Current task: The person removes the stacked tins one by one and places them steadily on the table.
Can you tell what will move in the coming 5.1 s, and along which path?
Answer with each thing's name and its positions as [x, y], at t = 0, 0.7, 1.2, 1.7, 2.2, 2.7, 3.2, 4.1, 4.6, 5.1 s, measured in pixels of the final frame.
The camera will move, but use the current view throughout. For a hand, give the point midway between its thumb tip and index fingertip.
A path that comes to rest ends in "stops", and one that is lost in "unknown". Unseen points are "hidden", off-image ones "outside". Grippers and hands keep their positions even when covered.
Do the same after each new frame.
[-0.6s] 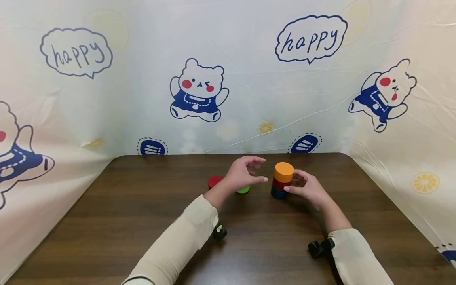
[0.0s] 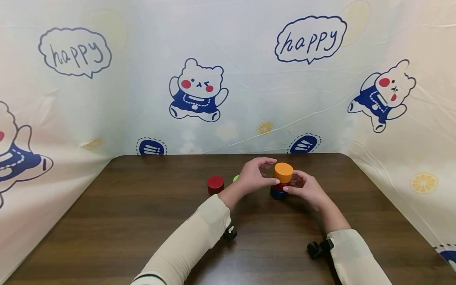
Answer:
orange round tin: [283, 172] [283, 172] [283, 172] [282, 173] [280, 174] [276, 174] [272, 177] [258, 178] [250, 178] [244, 176]
left hand: [272, 171] [277, 170] [277, 171] [276, 173] [274, 173] [269, 173] [265, 176] [251, 177] [243, 177] [236, 175]

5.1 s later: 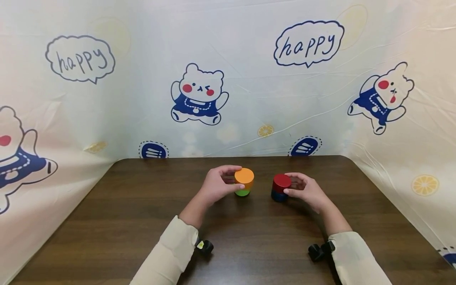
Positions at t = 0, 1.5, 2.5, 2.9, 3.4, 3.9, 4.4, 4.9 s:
orange round tin: [244, 178] [217, 174] [200, 179] [196, 183] [193, 187] stops
left hand: [237, 177] [210, 174] [192, 177] [188, 182] [184, 187] [182, 188] [183, 182] [187, 175]

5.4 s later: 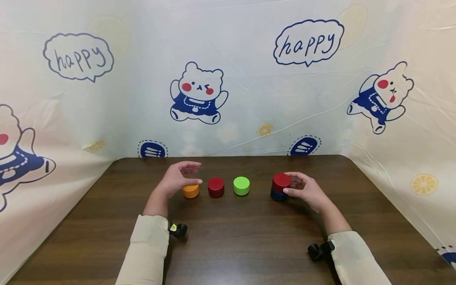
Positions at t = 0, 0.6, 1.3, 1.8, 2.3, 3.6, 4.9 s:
left hand: [194, 173] [204, 176] [220, 181] [229, 184] [236, 184] [257, 184] [276, 179]

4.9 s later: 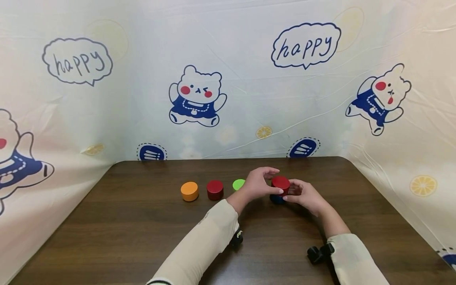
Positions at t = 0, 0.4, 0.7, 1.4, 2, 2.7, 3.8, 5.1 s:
red round tin: [280, 185] [280, 185] [280, 185] [278, 187] [276, 186] [269, 186] [253, 187] [229, 183]
left hand: [275, 181] [275, 184] [274, 185] [272, 186] [270, 186] [263, 186] [247, 187] [222, 182]

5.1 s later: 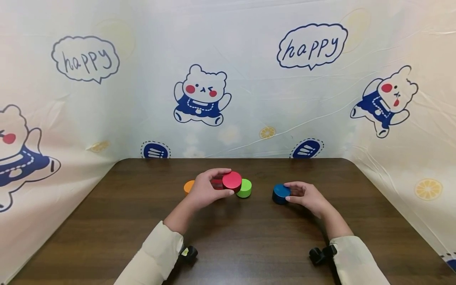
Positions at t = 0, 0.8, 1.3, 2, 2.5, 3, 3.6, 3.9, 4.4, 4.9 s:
red round tin: [232, 182] [213, 178] [205, 181] [196, 178] [190, 177] [184, 177] [176, 177] [172, 179] [170, 184] [169, 189]
left hand: [225, 181] [206, 177] [198, 180] [189, 178] [183, 177] [176, 176] [168, 175] [164, 177] [162, 182] [161, 187]

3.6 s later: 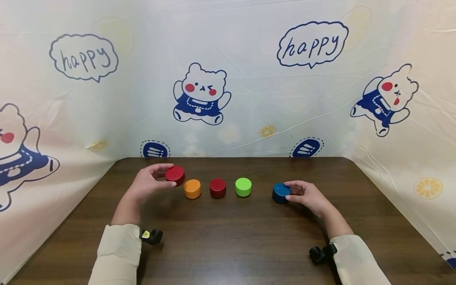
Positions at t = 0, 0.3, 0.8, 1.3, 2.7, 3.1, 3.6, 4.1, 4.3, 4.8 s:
red round tin: [175, 176] [172, 178] [169, 183] [169, 188] stops
blue round tin: [281, 193] [281, 193] [281, 193] [281, 193] [281, 193] [278, 192] [273, 189] [269, 187] stops
left hand: [168, 174] [164, 176] [162, 181] [161, 186] stops

